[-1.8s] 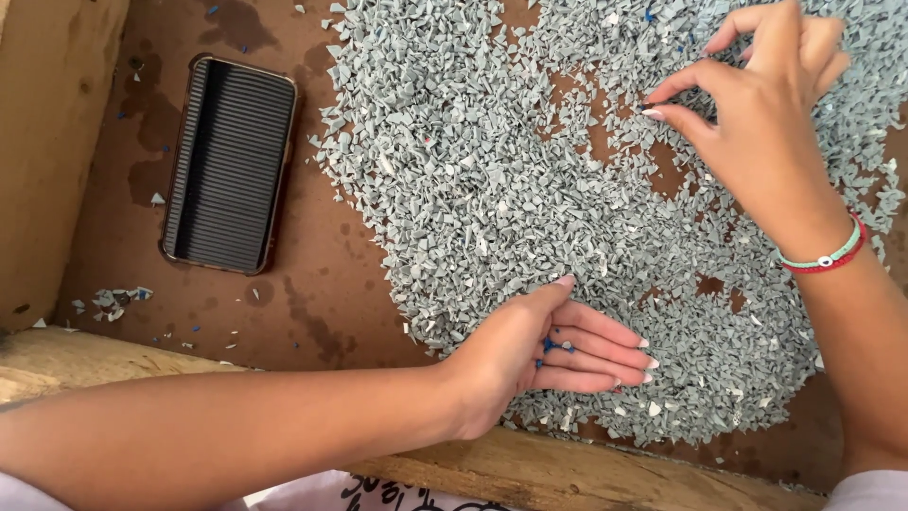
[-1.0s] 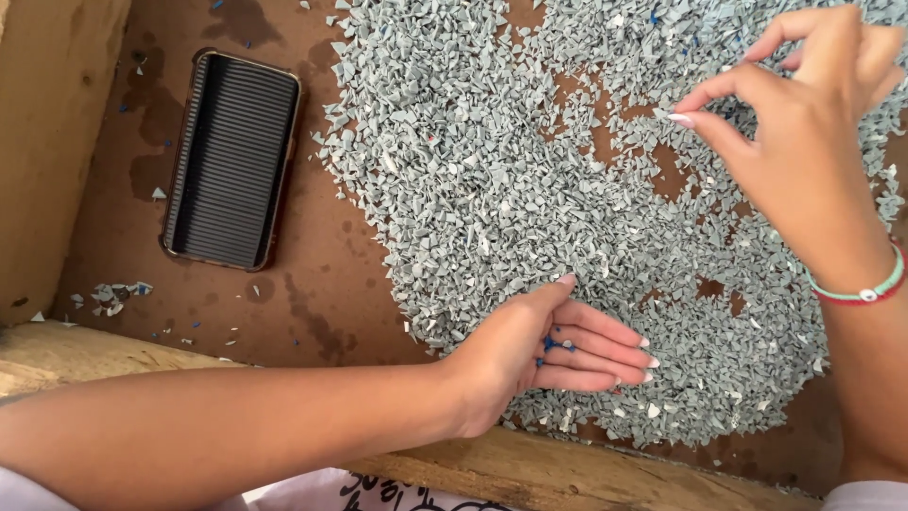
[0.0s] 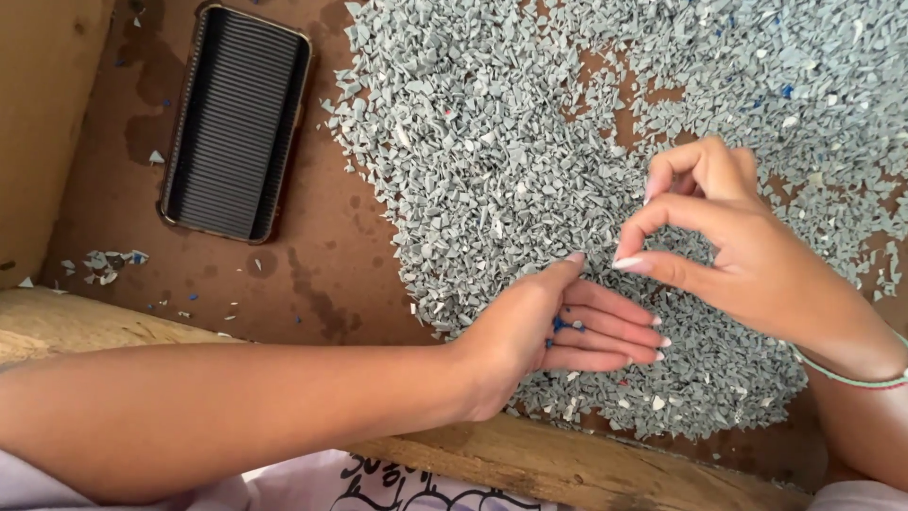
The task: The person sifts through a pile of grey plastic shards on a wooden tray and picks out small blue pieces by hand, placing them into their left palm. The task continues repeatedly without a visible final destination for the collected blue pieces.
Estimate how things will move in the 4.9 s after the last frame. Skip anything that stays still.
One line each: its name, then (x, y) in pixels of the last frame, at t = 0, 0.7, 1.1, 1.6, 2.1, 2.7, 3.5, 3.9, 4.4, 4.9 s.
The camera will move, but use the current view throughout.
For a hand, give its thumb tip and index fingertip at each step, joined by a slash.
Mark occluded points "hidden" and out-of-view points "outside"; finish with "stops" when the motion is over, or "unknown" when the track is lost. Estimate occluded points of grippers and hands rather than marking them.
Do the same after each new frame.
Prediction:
tiny blue plastic fragment: (616, 261) (615, 320) (586, 332) hidden hidden hidden hidden hidden hidden hidden
left hand: (581, 247)/(656, 327) (588, 274)/(657, 347) (585, 263)/(647, 324) (584, 252)/(642, 314) (596, 259)/(664, 340) (594, 264)/(657, 338) (592, 264)/(658, 339) (594, 263)/(656, 338) stops
right hand: (629, 263)/(626, 264) (637, 304)/(621, 320) (610, 339)/(605, 329) (615, 327)/(614, 301) (790, 154)/(743, 126) (666, 297)/(635, 173) (666, 130)/(676, 119) (658, 109)/(669, 100) (655, 106)/(677, 104) (648, 109)/(672, 104)

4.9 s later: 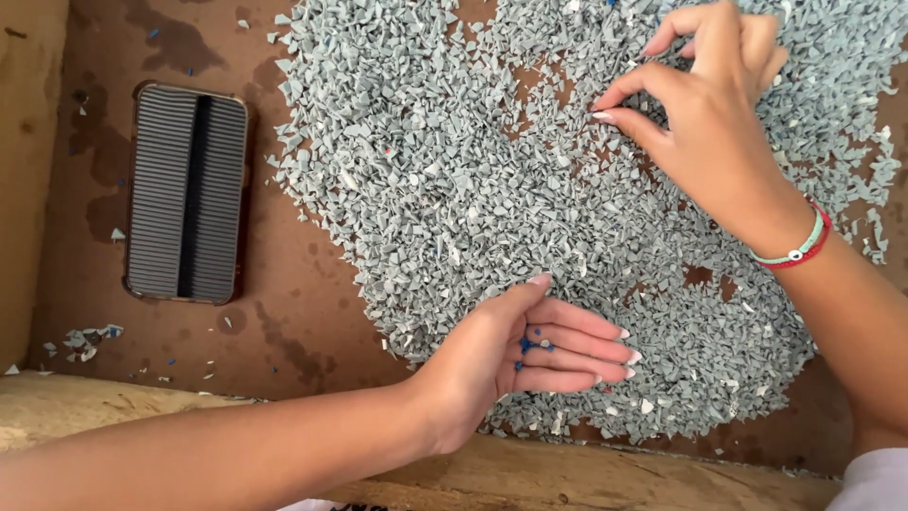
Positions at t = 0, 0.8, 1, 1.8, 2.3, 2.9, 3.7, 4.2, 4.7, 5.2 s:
left hand: (546, 272)/(620, 339) (535, 270)/(606, 323) (541, 284)/(606, 334) (552, 280)/(622, 345) (553, 280)/(623, 346) (550, 277)/(621, 343) (547, 276)/(621, 342) stops
right hand: (592, 112)/(613, 104) (592, 300)/(603, 296) (551, 376)/(578, 366) (593, 150)/(607, 140) (588, 146)/(604, 137) (591, 151)/(610, 138) (595, 149)/(606, 136) (598, 143)/(608, 130) (587, 150)/(601, 138) (595, 144)/(610, 133)

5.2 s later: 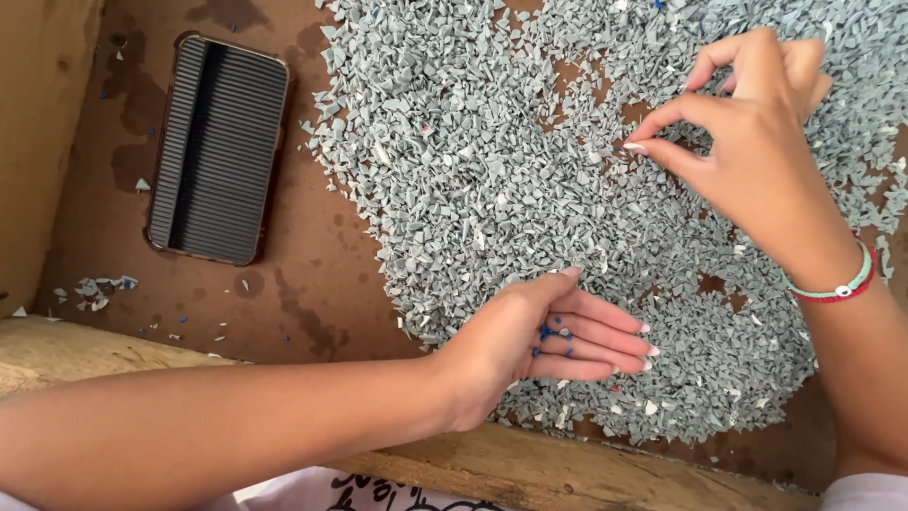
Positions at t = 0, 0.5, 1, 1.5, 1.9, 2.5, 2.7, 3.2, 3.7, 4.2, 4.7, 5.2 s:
handful of small blue plastic pieces: (548, 334) (546, 333) (547, 331) (549, 331) (552, 329) (549, 331) (537, 363) (548, 338) stops
bright blue plastic shard: (720, 120) (720, 120) (720, 120) (720, 120) (717, 124) (646, 212) (619, 245) (546, 335) (543, 331) (541, 336) hidden hidden
left hand: (576, 262)/(643, 331) (576, 261)/(642, 330) (574, 258)/(641, 327) (577, 264)/(640, 329) (579, 261)/(641, 327) (574, 272)/(626, 324) (575, 290)/(616, 331) (582, 276)/(637, 338) (577, 275)/(636, 334) (570, 281)/(626, 330) (577, 277)/(633, 340) (576, 275)/(635, 337)
right hand: (627, 146)/(644, 136) (614, 146)/(639, 154) (682, 114)/(703, 109) (749, 168)/(740, 148) (720, 125)/(737, 116) (648, 336)/(619, 315) (578, 387)/(570, 361) (684, 176)/(695, 158) (675, 178)/(690, 162) (576, 356)/(619, 350) (663, 185)/(659, 163) (704, 116)/(686, 105)

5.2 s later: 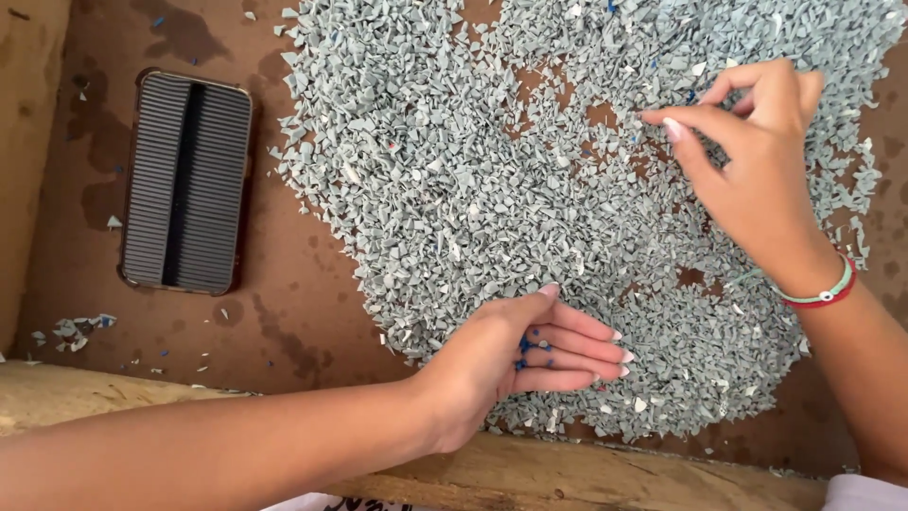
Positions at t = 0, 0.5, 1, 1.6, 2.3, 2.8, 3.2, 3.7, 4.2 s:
handful of small blue plastic pieces: (528, 345) (526, 344) (527, 342) (527, 340) (526, 341) (527, 341) (527, 341) (525, 340) (519, 327)
left hand: (551, 283)/(614, 340) (551, 281)/(613, 337) (550, 277)/(615, 334) (552, 276)/(617, 333) (551, 278)/(619, 334) (550, 277)/(616, 334) (551, 276)/(617, 332) (551, 272)/(616, 330) (533, 262)/(606, 310)
right hand: (667, 116)/(649, 106) (665, 138)/(648, 110) (654, 207)/(628, 115) (636, 110)/(650, 99) (626, 111)/(639, 101) (633, 110)/(648, 103) (632, 110)/(649, 101) (637, 110)/(649, 106) (601, 280)/(607, 252)

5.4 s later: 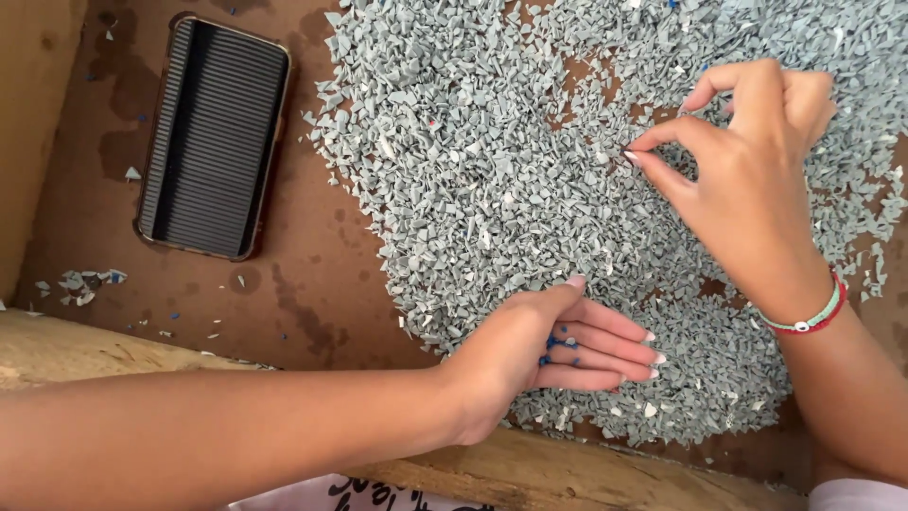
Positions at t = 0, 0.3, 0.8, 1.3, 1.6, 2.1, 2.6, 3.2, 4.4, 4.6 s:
right hand: (631, 148)/(646, 149) (630, 151)/(646, 147) (631, 149)/(647, 141) (628, 150)/(645, 141) (634, 148)/(647, 137) (632, 161)/(646, 149) (639, 132)/(650, 126) (632, 137)/(644, 130) (629, 147)/(642, 137) (628, 149)/(642, 140)

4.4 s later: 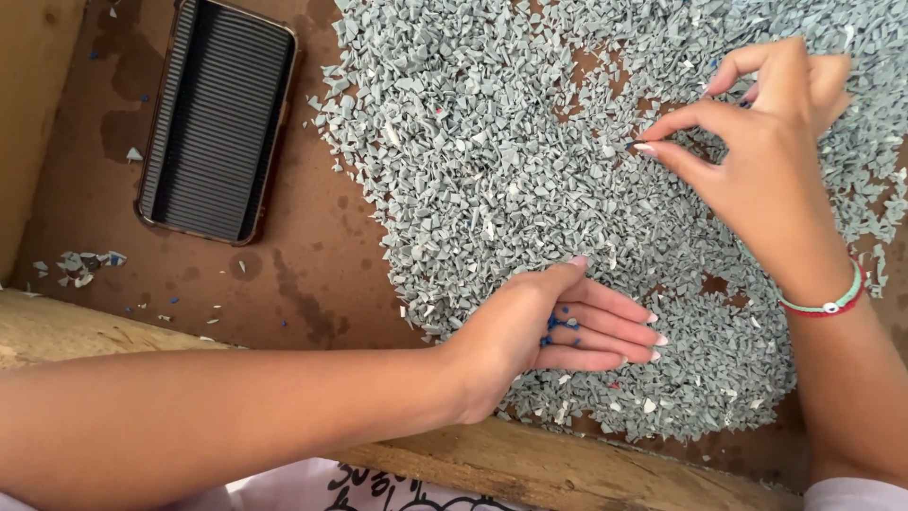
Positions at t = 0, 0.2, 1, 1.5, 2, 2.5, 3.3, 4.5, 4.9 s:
left hand: (584, 252)/(649, 321) (584, 253)/(648, 322) (580, 266)/(629, 319) (579, 257)/(644, 327) (585, 256)/(648, 325) (585, 259)/(652, 328) (587, 252)/(651, 327) (583, 246)/(648, 314) (583, 244)/(647, 316)
right hand: (636, 141)/(649, 130) (635, 143)/(649, 134) (582, 366)/(580, 342) (686, 204)/(662, 210) (622, 233)/(597, 119) (702, 90)/(708, 79) (673, 87)/(689, 88) (674, 118)/(688, 125) (632, 208)/(641, 206)

